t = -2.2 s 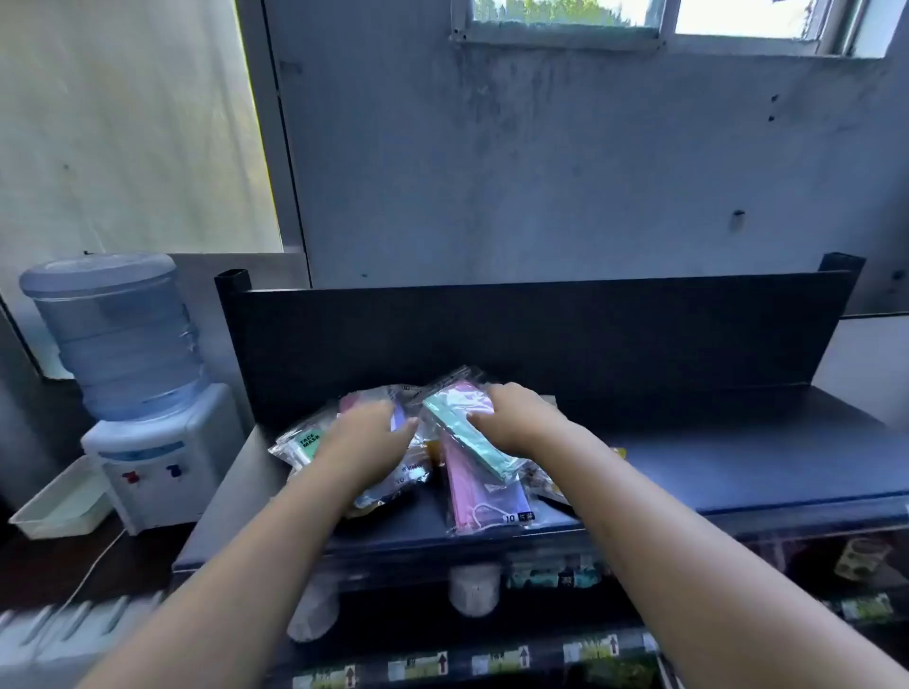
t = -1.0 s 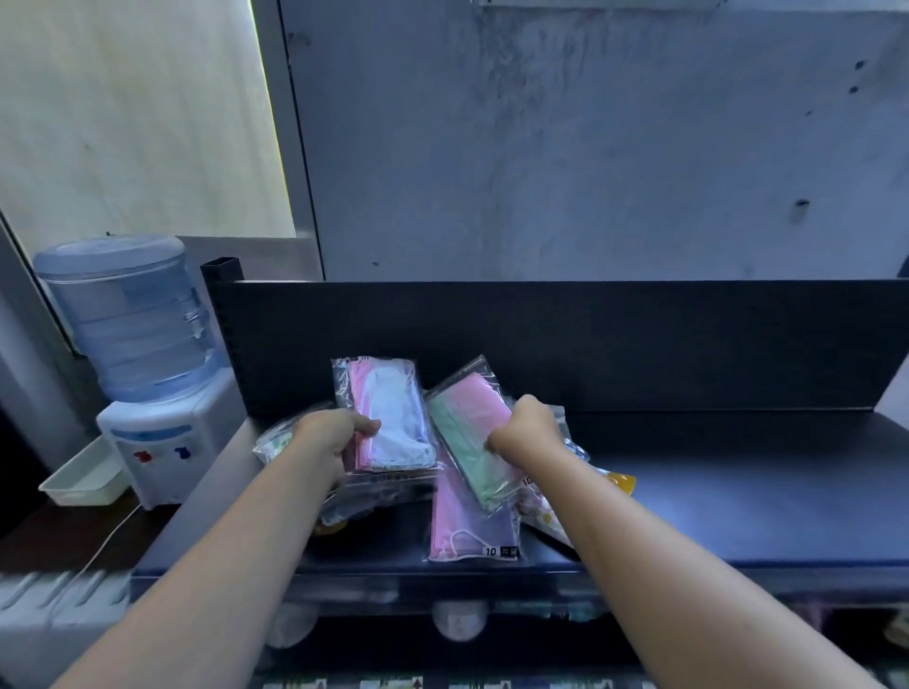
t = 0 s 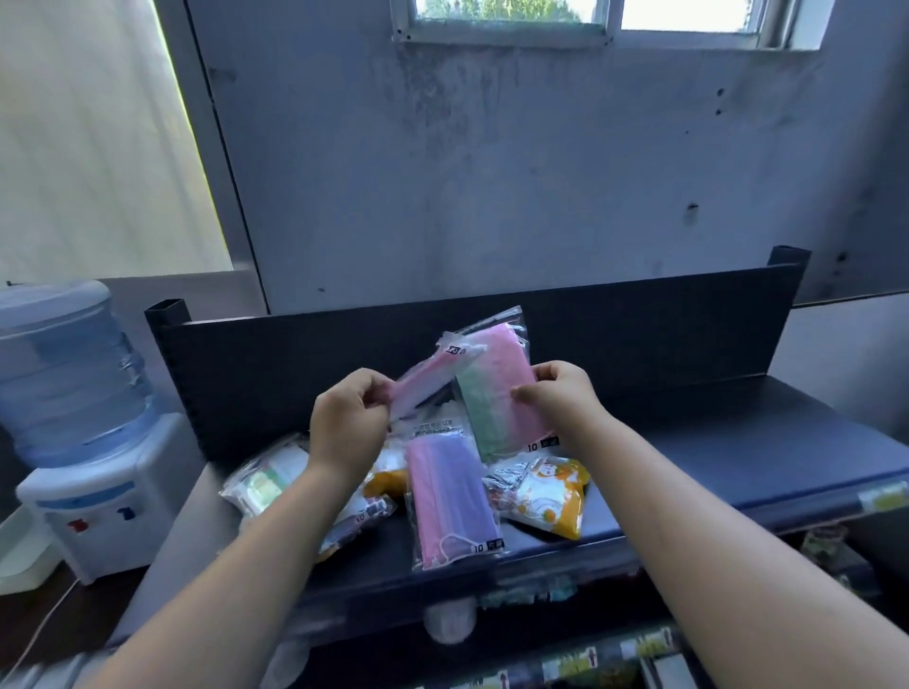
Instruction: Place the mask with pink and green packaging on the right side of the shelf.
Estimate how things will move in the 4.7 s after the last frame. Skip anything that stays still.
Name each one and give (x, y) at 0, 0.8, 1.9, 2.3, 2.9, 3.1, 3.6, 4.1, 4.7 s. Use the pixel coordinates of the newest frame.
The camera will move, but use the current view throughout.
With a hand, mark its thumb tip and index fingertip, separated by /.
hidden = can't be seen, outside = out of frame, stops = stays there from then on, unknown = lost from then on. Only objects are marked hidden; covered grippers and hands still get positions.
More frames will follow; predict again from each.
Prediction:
pink and green mask pack: (500, 388) (686, 361) (756, 382) (774, 392) (810, 397) (795, 408) (777, 410) (782, 411) (800, 408)
pink and white mask pack: (430, 375) (659, 375) (717, 446) (756, 433) (792, 409) (792, 422) hidden hidden hidden
left hand: (377, 409)/(394, 399) (623, 376)/(637, 362) (696, 415)/(664, 410) (745, 419)/(727, 412) (806, 410)/(762, 396) (775, 396)/(759, 399) (804, 410)/(778, 394) (801, 396)/(762, 387) (733, 378)/(687, 360)
right hand: (516, 396)/(518, 386) (723, 365)/(727, 355) (792, 380)/(797, 371) (821, 384)/(815, 377) (851, 390)/(861, 380) (839, 397)/(845, 392) (824, 401)/(798, 387) (813, 394)/(802, 378) (738, 382)/(727, 363)

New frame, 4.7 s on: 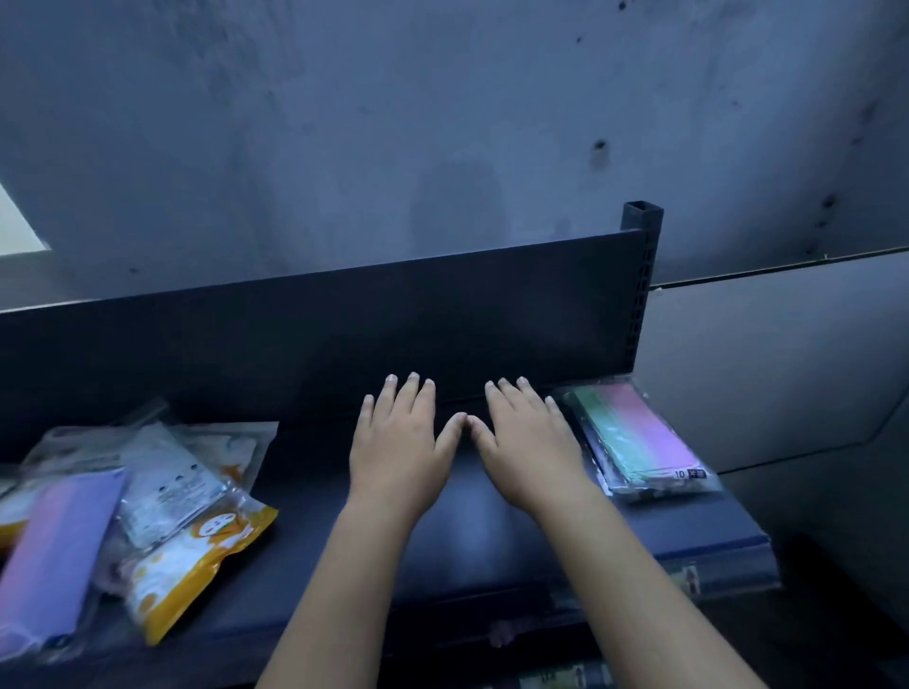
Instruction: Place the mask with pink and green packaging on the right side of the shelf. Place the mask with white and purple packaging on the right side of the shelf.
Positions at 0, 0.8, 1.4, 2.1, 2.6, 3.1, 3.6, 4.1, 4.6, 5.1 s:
pink and purple mask pack: (57, 557) (57, 557) (57, 557) (70, 540) (92, 494) (187, 437) (359, 413) (528, 398) (626, 418) (609, 420)
white mask pack with green label and blue print: hidden outside outside outside outside (54, 462) (230, 439) (429, 427) (502, 441) (505, 458)
left hand: (457, 410)/(426, 376) (259, 438)/(234, 414) outside outside outside outside (164, 464)/(169, 434) (391, 449)/(390, 417) (470, 474)/(466, 443) (500, 480)/(471, 432)
right hand: (473, 413)/(494, 378) (289, 449)/(325, 409) outside/(56, 482) outside/(80, 492) (27, 500)/(75, 469) (130, 467)/(130, 461) (354, 429)/(328, 416) (562, 419)/(534, 402) (689, 422)/(669, 414) (620, 416)/(647, 400)

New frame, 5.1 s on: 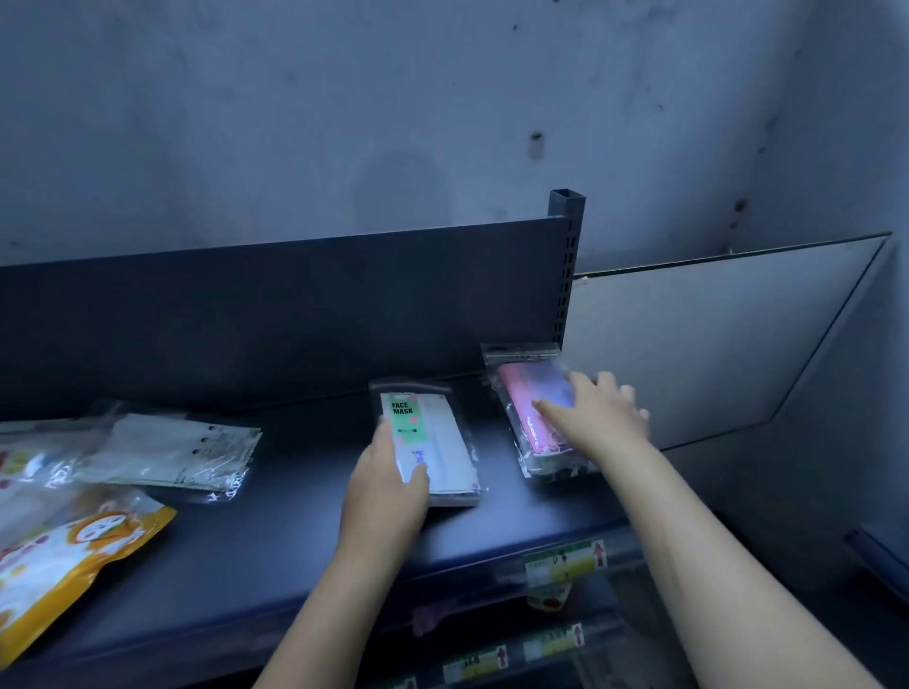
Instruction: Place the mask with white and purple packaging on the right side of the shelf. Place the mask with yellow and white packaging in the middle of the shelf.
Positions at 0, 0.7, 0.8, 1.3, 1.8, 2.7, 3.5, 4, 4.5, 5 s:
pink and purple mask pack: (537, 405) (574, 403) stops
white mask pack with green label and blue print: (428, 443) (447, 444) stops
white mask pack with green label: (168, 455) (168, 455) (168, 455) (168, 455) (168, 455) (98, 446) (141, 350) (255, 381) (439, 408) (480, 424)
small yellow and white mask pack: hidden hidden hidden hidden hidden hidden outside (35, 430) (264, 431) (348, 447)
left hand: (419, 465)/(393, 418) (444, 441)/(417, 415) (426, 432)/(396, 399) (214, 430)/(192, 390) outside outside outside outside (203, 421)/(192, 405) (306, 461)/(270, 433)
right hand: (540, 399)/(568, 383) (494, 389)/(519, 354) (457, 390)/(483, 348) (224, 425)/(272, 374) (65, 482)/(120, 425) (33, 492)/(51, 471) (40, 376)/(27, 388) (210, 398)/(186, 380) (428, 408)/(412, 386) (502, 409)/(484, 375)

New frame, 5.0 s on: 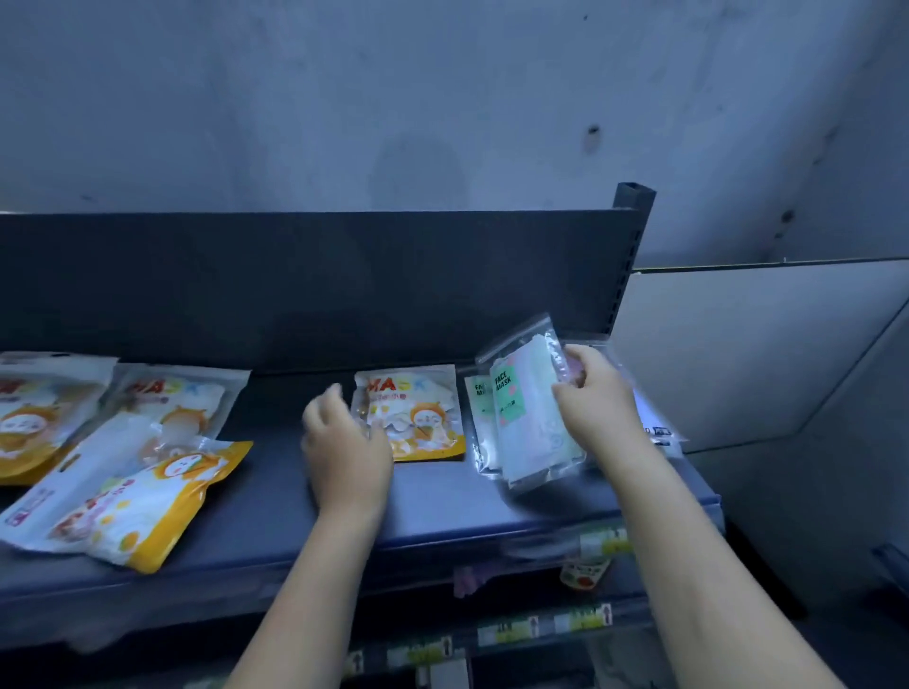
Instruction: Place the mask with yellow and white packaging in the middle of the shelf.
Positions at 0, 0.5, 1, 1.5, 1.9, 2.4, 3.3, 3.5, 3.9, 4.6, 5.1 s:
white mask pack with green label: (530, 405) (504, 411) (499, 408) stops
yellow and white mask pack: (36, 419) (36, 419) (36, 419) (36, 419) (36, 419) (36, 419) (41, 377) (89, 363) (262, 340) (406, 396) (381, 404)
white mask pack with green label: outside outside outside outside outside outside outside outside (105, 365) (292, 388) (441, 385)
left hand: (374, 422)/(340, 392) (410, 434)/(386, 419) (427, 451)/(409, 418) (403, 432)/(385, 391) (200, 406)/(187, 369) outside outside outside (11, 386)/(63, 355) (225, 430)/(270, 390) (419, 413)/(437, 406)
right hand: (568, 389)/(552, 354) (535, 394)/(544, 402) (482, 429)/(496, 404) (421, 400)/(440, 368) (216, 395)/(263, 358) (9, 411)/(79, 383) (41, 359)/(37, 360) (86, 353)/(89, 355) (279, 336)/(275, 333) (435, 391)/(446, 373) (472, 376)/(457, 391)

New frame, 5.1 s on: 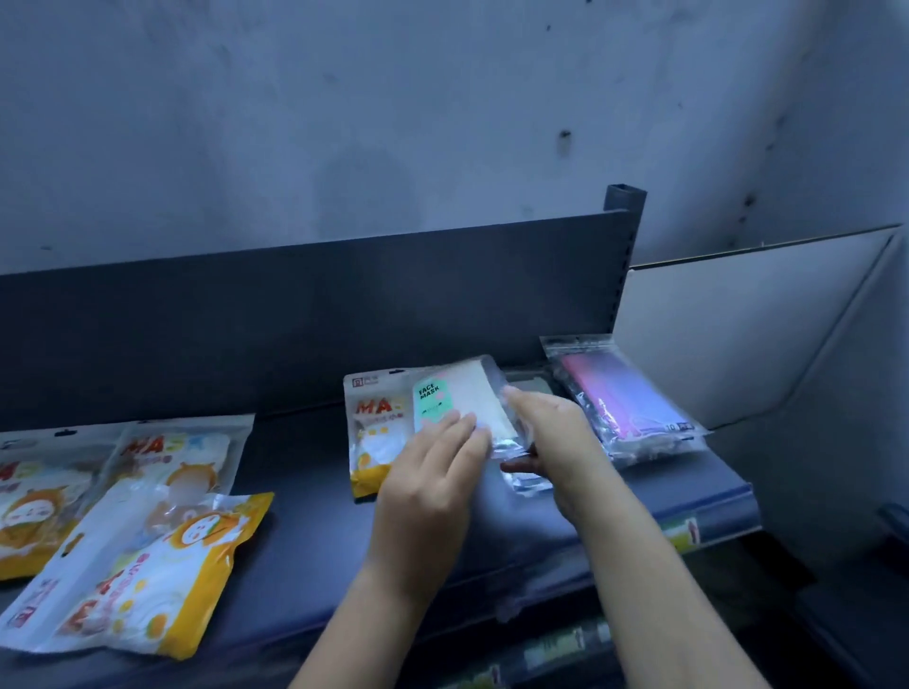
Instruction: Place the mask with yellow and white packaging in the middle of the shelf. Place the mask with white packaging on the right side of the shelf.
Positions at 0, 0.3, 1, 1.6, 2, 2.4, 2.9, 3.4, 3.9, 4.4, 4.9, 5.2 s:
yellow and white mask pack: (386, 430) (386, 430) (386, 430) (408, 422) stops
white mask pack with green label: (462, 406) (543, 405) (514, 404) (528, 412) stops
white mask pack with green label: hidden hidden hidden hidden hidden hidden hidden outside outside outside outside (88, 413)
left hand: (459, 443)/(472, 432) (519, 472)/(551, 447) (547, 473)/(542, 465) (404, 458)/(381, 422) (334, 424)/(315, 401) (137, 451)/(143, 424) outside outside outside outside outside outside
right hand: (503, 396)/(490, 413) (587, 424)/(589, 432) (561, 422)/(562, 428) (430, 429)/(438, 433) (359, 400)/(380, 374) (157, 448)/(217, 411) outside/(27, 481) outside outside outside outside (102, 427)/(86, 409)

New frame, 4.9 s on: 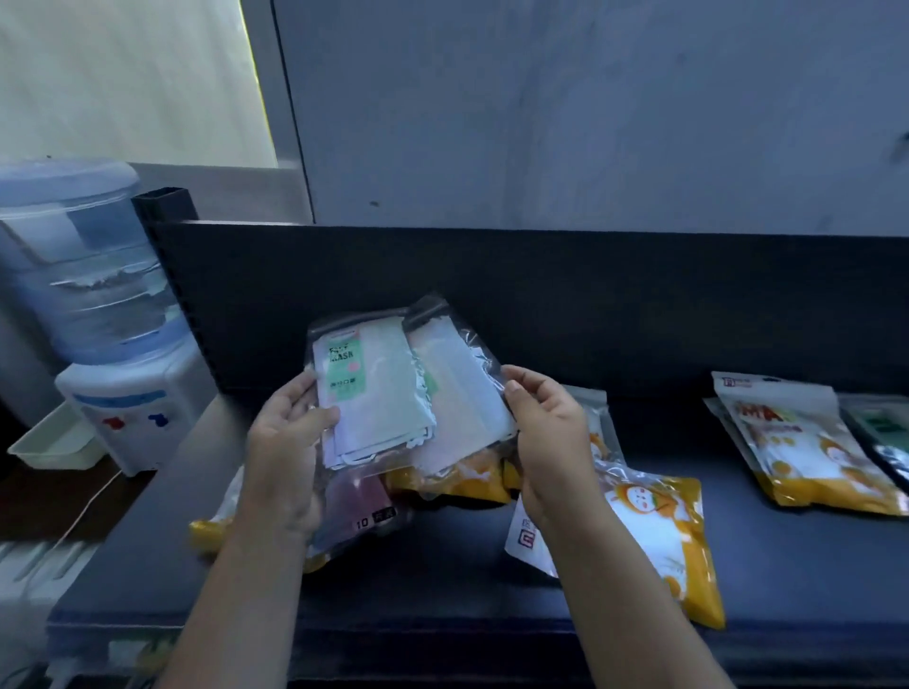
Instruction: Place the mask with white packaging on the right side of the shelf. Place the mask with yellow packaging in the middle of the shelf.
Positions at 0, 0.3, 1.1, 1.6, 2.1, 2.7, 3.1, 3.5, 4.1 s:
white mask pack with green label: (369, 388) (485, 372) (896, 430) outside outside hidden hidden hidden hidden
white mask pack with green label: (454, 386) (570, 370) outside outside outside outside stops
left hand: (335, 417)/(324, 376) (445, 423)/(439, 350) (854, 482)/(835, 398) outside outside outside outside/(887, 435) (718, 418)/(642, 375) (413, 439)/(375, 436)
right hand: (511, 384)/(498, 372) (636, 390)/(620, 369) outside outside outside outside outside (755, 416)/(753, 368) (473, 454)/(491, 406)

